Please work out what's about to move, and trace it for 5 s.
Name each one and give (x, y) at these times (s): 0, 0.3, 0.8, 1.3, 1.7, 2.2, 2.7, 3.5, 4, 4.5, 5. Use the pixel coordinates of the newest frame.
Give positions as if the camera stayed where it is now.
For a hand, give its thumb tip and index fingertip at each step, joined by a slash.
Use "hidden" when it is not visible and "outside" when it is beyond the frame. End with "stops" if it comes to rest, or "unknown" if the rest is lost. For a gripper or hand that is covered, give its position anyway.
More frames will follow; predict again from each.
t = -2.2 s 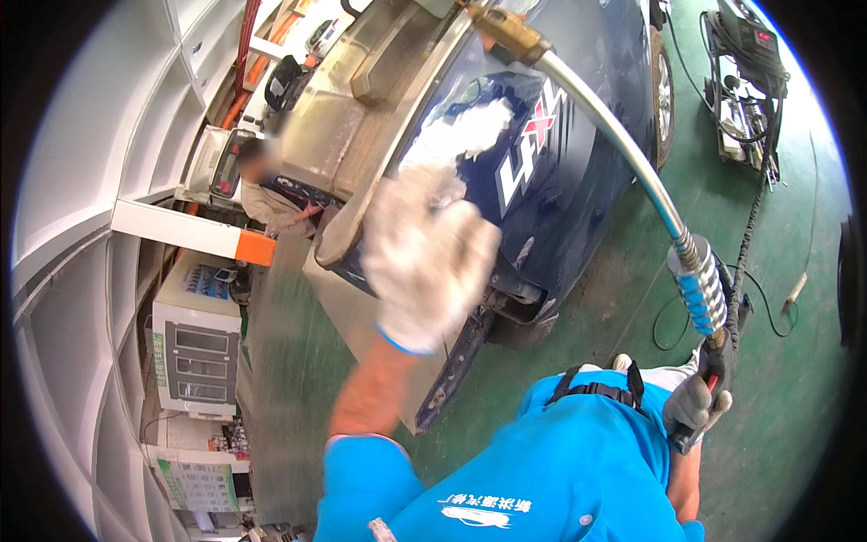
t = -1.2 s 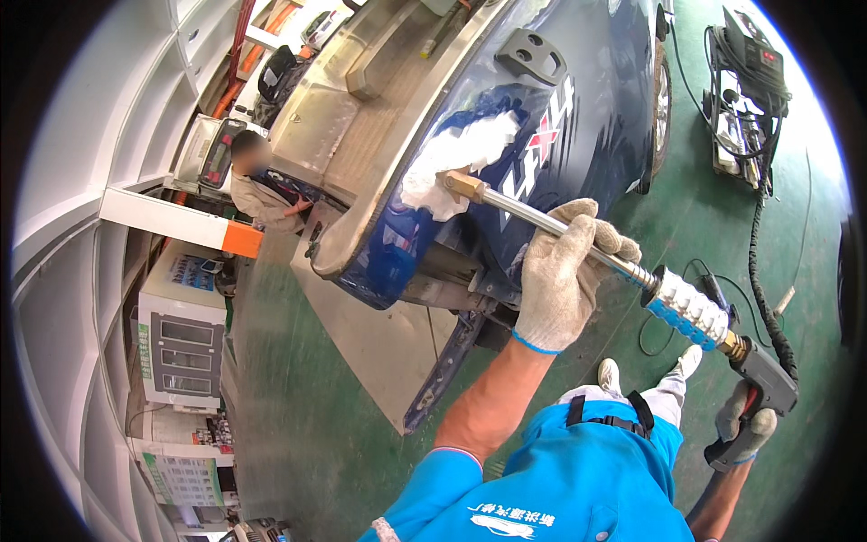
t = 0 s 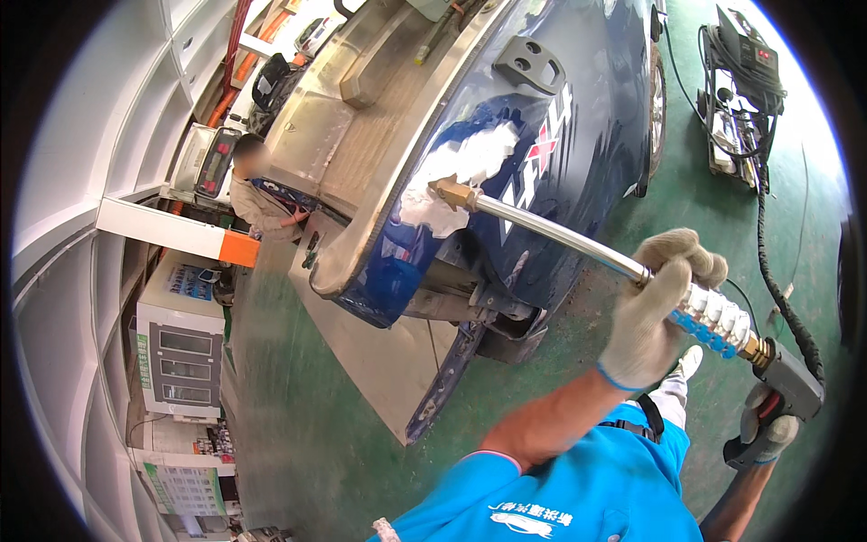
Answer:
slide hammer dent puller with pistol grip: (631, 268) (643, 273) (644, 262) (643, 253) (643, 245) (652, 254) (647, 240) (628, 316) (623, 323) (627, 295) (628, 286)
left hand: (665, 256)/(679, 226) (571, 201)/(605, 200) (425, 162)/(454, 193) (449, 163)/(468, 177) (444, 157)/(465, 163) (602, 188)/(633, 192) (425, 149)/(454, 161) (495, 248)/(512, 231) (501, 252)/(519, 231) (500, 210)/(517, 196) (497, 205)/(499, 186)
right hand: (783, 423)/(770, 378) (789, 422)/(777, 381) (796, 414)/(786, 354) (803, 394)/(790, 345) (805, 395)/(792, 339) (809, 400)/(798, 333) (812, 396)/(801, 324) (755, 426)/(739, 392) (730, 437)/(715, 411) (733, 431)/(722, 402) (746, 425)/(733, 405)

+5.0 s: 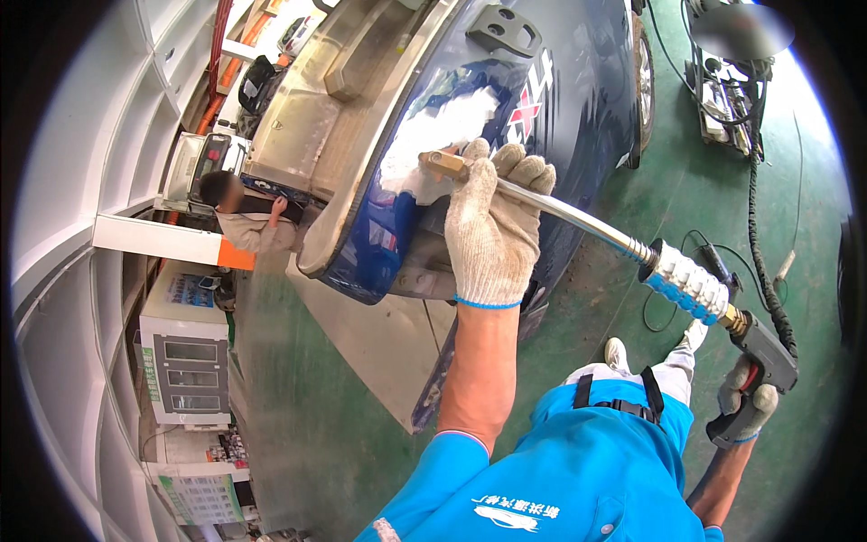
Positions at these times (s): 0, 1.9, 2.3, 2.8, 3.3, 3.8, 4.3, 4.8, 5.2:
slide hammer dent puller with pistol grip: (625, 243) (636, 241) (633, 240) (624, 288) (628, 275) (625, 275) (625, 276) (630, 266) (641, 263)
left hand: (478, 165)/(479, 146) (436, 147)/(460, 138) (428, 140)/(450, 146) (481, 210)/(499, 195) (480, 194)/(498, 180) (666, 263)/(677, 236) (659, 262)/(680, 243) (421, 178)/(443, 197) (460, 189)/(473, 180)
right hand: (760, 391)/(745, 370) (782, 395)/(763, 347) (790, 390)/(767, 343) (761, 411)/(739, 389) (764, 408)/(744, 384) (768, 414)/(750, 385) (778, 412)/(759, 390) (794, 407)/(778, 372) (791, 389)/(772, 370)

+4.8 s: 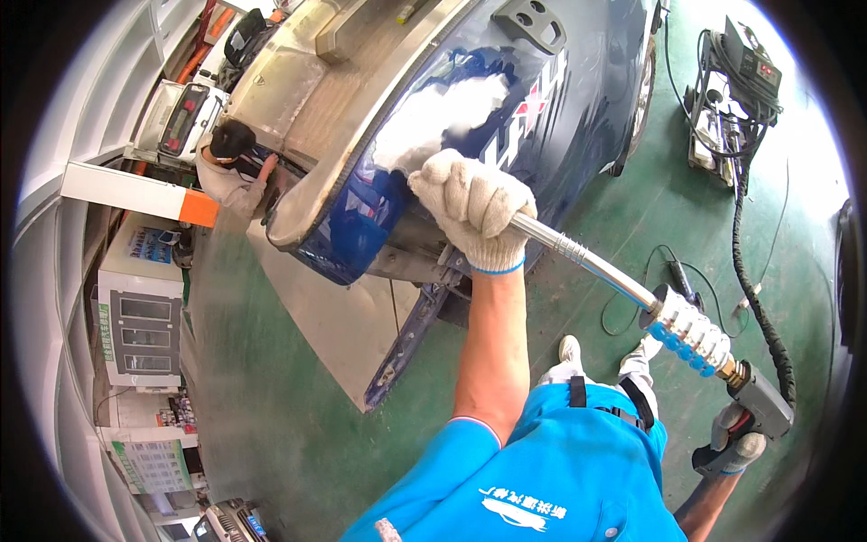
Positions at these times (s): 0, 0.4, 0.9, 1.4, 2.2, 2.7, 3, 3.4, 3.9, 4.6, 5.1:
slide hammer dent puller with pistol grip: (625, 283) (633, 281) (630, 276) (632, 285) (635, 285) (630, 279) (630, 276) (634, 276) (627, 274) (641, 258) (636, 257)
left hand: (423, 151)/(446, 176) (463, 170)/(480, 164) (463, 177)/(478, 163) (617, 218)/(637, 219) (424, 167)/(453, 176) (467, 164)/(486, 161) (467, 163)/(486, 160) (534, 202)/(551, 175) (664, 260)/(672, 232) (472, 146)/(484, 167) (488, 158)/(488, 156)
right hand: (751, 441)/(739, 405) (749, 423)/(733, 401) (752, 415)/(736, 379) (756, 415)/(739, 386) (763, 423)/(742, 401) (744, 415)/(727, 399) (745, 414)/(729, 400) (750, 411)/(733, 391) (756, 410)/(739, 390) (770, 384)/(749, 368) (759, 376)/(736, 367)

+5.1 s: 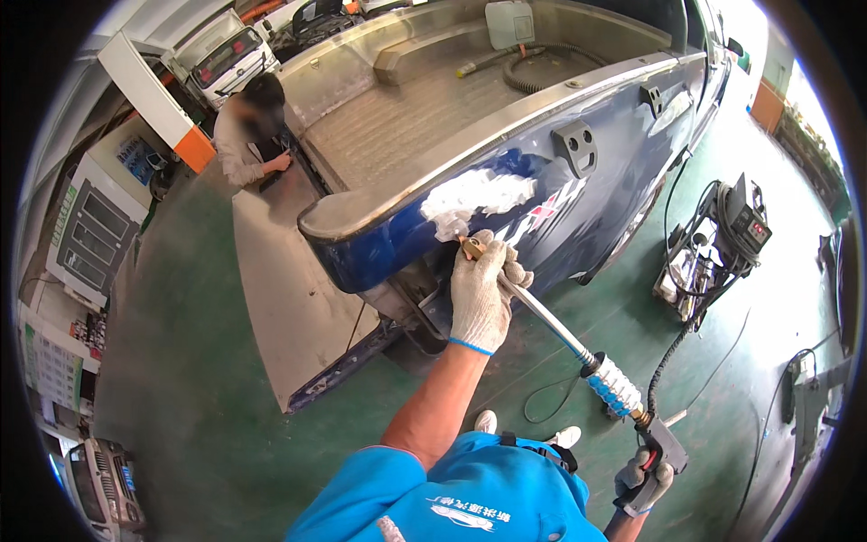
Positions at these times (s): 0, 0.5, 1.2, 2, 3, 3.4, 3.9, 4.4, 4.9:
left hand: (494, 239)/(494, 237) (495, 246)/(491, 240) (490, 246)/(491, 238) (585, 313)/(595, 308) (476, 228)/(485, 243) (481, 228)/(482, 234) (474, 232)/(483, 231) (600, 313)/(608, 315) (558, 300)/(571, 292)
right hand: (663, 467)/(643, 456) (662, 469)/(644, 457) (667, 468)/(647, 461) (669, 468)/(658, 437) (689, 461)/(676, 431) (672, 461)/(656, 439) (679, 458)/(660, 445) (675, 464)/(661, 429) (684, 458)/(668, 427)

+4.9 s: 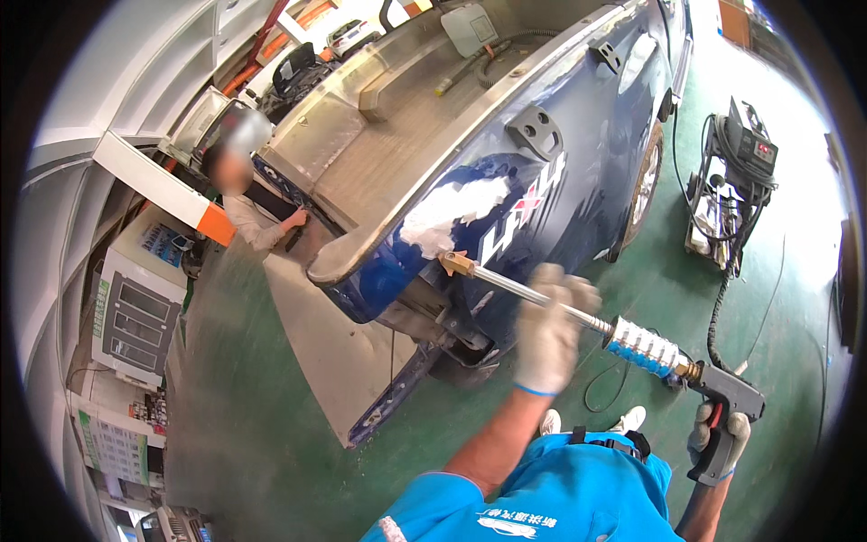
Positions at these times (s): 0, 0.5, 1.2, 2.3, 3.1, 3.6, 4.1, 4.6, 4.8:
left hand: (552, 285)/(565, 275) (441, 243)/(456, 257) (477, 247)/(485, 242) (476, 245)/(492, 244) (476, 248)/(483, 249) (472, 240)/(477, 244) (483, 250)/(487, 243) (572, 284)/(591, 278) (597, 301)/(610, 293)
right hand: (733, 415)/(711, 386) (734, 426)/(719, 390) (720, 425)/(701, 397) (741, 417)/(718, 395) (721, 430)/(698, 408) (721, 425)/(697, 400) (723, 427)/(700, 401) (734, 426)/(710, 399) (737, 421)/(713, 396)

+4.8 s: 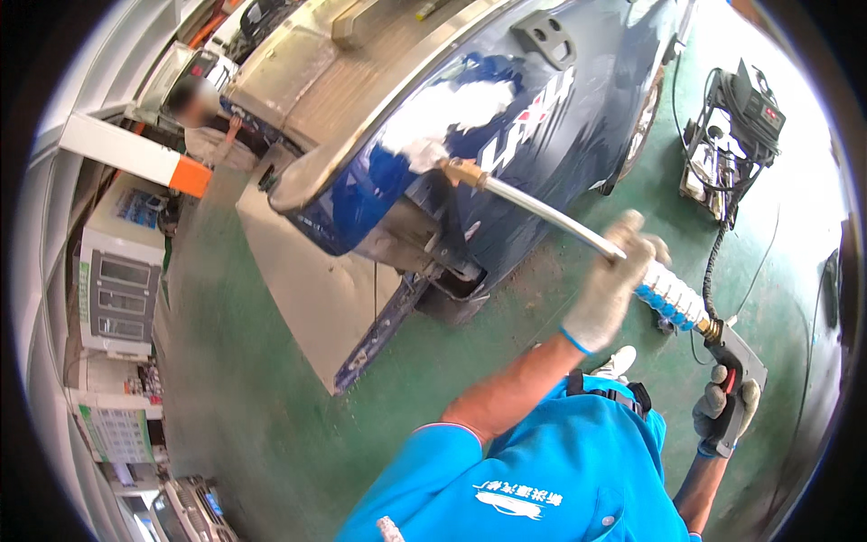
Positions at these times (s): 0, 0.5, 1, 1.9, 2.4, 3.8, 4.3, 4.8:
left hand: (625, 230)/(636, 222) (459, 138)/(474, 158) (467, 153)/(472, 161) (636, 228)/(640, 215) (603, 221)/(617, 209) (508, 163)/(524, 162) (629, 229)/(651, 221) (437, 136)/(459, 157)

